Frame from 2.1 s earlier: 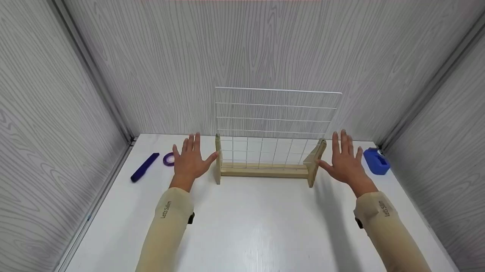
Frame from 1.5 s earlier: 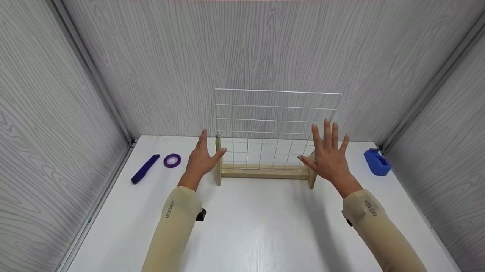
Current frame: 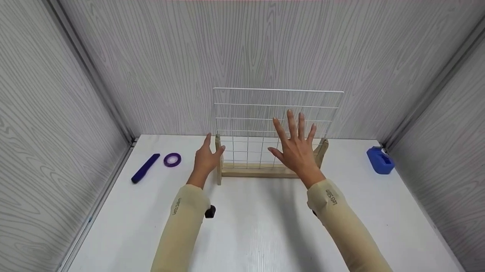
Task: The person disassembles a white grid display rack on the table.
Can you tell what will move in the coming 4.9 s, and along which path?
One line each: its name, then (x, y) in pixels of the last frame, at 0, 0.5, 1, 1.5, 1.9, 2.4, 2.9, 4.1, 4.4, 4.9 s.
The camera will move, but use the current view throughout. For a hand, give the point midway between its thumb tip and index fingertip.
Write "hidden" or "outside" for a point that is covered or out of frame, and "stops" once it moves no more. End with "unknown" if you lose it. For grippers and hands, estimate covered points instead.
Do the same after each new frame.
white wire grid panel: (273, 131) (273, 131) (273, 131) (273, 131) (273, 131) (274, 131) (274, 131) (276, 117) (276, 114) (277, 108)
right hand: (268, 131) (263, 131) (267, 127) (271, 122) (272, 120) (274, 118) (276, 115) (280, 98) (279, 96) (282, 88)

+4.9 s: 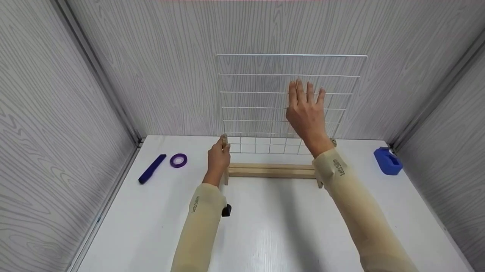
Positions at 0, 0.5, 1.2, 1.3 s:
left hand: (223, 136) (222, 138) (225, 145) (225, 148)

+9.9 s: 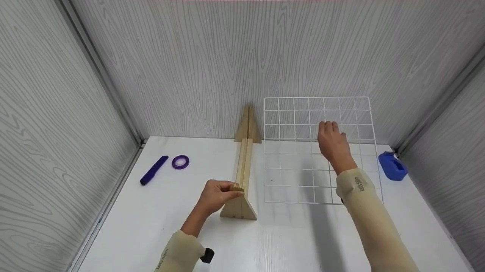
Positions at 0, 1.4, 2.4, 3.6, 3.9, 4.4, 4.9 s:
white wire grid panel: (319, 144) (315, 165) (311, 176) (310, 185) (311, 189) stops
right hand: (320, 126) (314, 146) (312, 156) (311, 167) (310, 171) stops

